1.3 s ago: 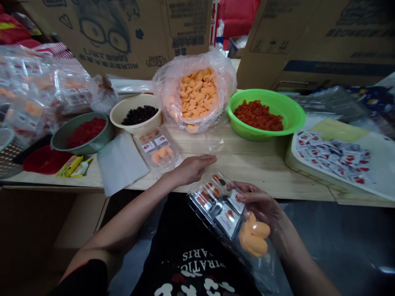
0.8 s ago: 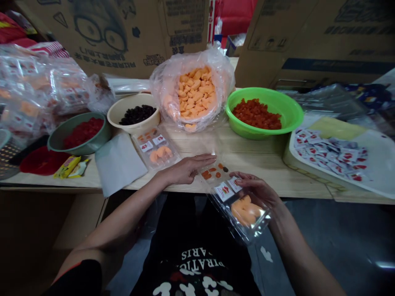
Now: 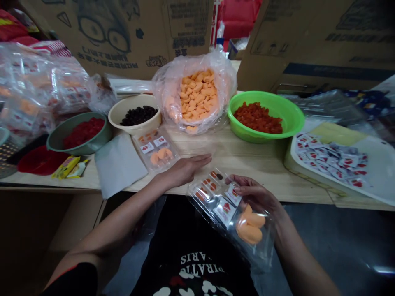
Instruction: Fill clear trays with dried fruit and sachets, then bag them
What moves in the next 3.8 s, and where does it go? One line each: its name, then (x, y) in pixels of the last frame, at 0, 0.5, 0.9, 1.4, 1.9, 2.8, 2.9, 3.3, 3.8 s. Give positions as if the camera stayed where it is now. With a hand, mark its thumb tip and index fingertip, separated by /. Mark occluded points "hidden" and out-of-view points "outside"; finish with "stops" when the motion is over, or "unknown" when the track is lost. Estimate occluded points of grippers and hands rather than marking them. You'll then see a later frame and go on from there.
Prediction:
bagged clear tray of dried fruit and sachets: (231, 210) (228, 196) (217, 182) (216, 189) (222, 198) (222, 200) (223, 199) (231, 191) (221, 181)
left hand: (194, 170)/(214, 158) (187, 181)/(217, 166) (201, 183)/(217, 163) (210, 169)/(207, 151) (213, 154)/(207, 160) (197, 157)/(203, 159) (195, 159)/(201, 162) (191, 167)/(211, 159) (196, 176)/(215, 165)
right hand: (236, 192)/(228, 183) (232, 182)/(229, 173) (222, 172)/(227, 166) (220, 175)/(214, 167) (224, 183)/(216, 171) (227, 183)/(216, 170) (228, 182)/(217, 170) (233, 176)/(224, 166) (226, 170)/(227, 157)

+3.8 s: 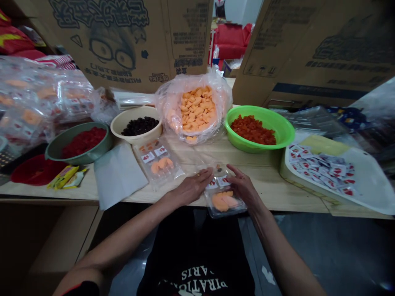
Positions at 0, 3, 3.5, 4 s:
bagged clear tray of dried fruit and sachets: (221, 191) hidden hidden (104, 221)
second bagged clear tray of dried fruit and sachets: (157, 158) (124, 211) (112, 220) (107, 224)
left hand: (196, 186)/(215, 174) (97, 185)/(101, 173) unknown

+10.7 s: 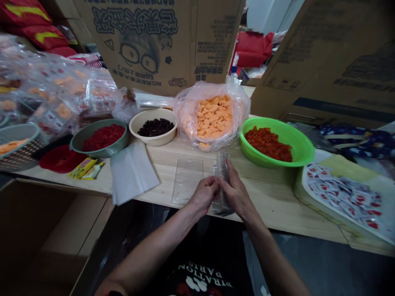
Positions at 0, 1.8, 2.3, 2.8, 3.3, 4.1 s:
stack of empty clear trays: (222, 184) hidden hidden hidden (334, 138) (334, 138)
second empty clear plastic tray: hidden (234, 180) (230, 181) (224, 182) (245, 204) (234, 193)

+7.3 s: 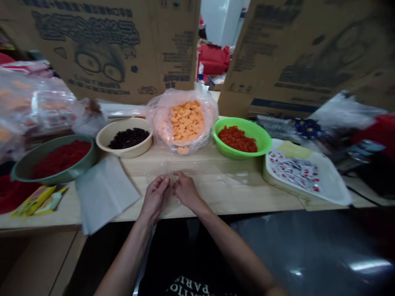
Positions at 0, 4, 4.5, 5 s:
clear plastic tray lid: hidden hidden (317, 145) (367, 81)
right hand: (174, 186)/(170, 175) (319, 141)/(323, 144) (317, 147)/(322, 146) (363, 104)/(355, 104)

